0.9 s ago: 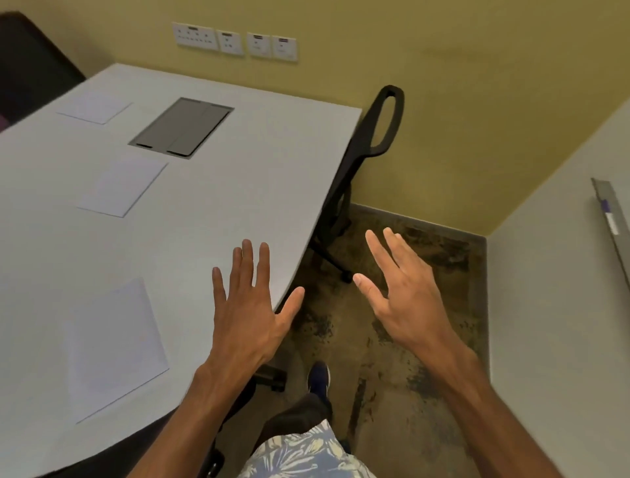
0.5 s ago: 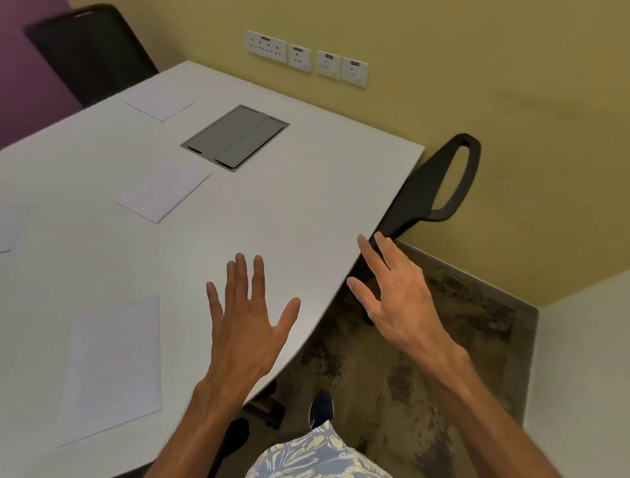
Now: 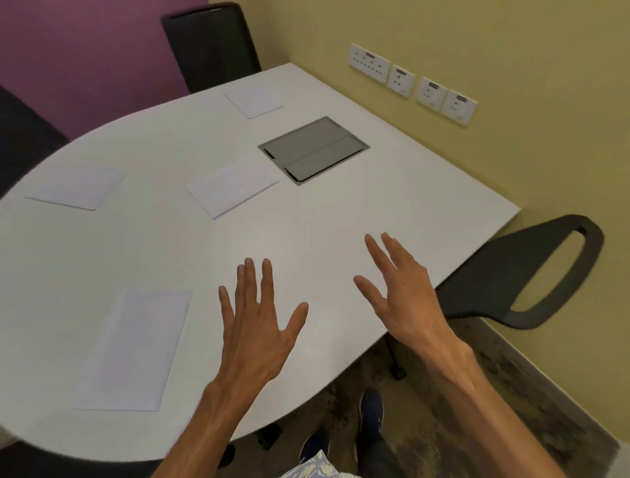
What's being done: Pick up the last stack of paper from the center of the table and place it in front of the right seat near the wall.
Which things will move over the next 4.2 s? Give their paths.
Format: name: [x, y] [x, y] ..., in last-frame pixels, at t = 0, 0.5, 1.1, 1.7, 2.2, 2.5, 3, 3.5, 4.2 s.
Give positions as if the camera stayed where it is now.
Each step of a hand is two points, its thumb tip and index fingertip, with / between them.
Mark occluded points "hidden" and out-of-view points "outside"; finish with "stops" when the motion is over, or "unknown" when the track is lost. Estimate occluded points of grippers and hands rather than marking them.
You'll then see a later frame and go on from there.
white paper stack: [233, 185] [233, 185] [233, 185] [233, 185] [237, 185] [235, 186] [246, 177] [283, 176] [363, 192]
left hand: [302, 305]/[263, 258] [326, 251]/[282, 224] [284, 205]/[252, 189] [228, 201]/[208, 203] [217, 209]/[213, 213] [219, 211]/[215, 208] [214, 202]/[209, 202] [284, 191]/[277, 189] [357, 198]/[349, 197]
right hand: [358, 275]/[372, 232] [363, 219]/[362, 186] [308, 181]/[306, 162] [271, 174]/[278, 172] [274, 176]/[276, 171] [277, 179]/[277, 172] [293, 182]/[292, 177] [322, 205]/[324, 196] [411, 192]/[411, 194]

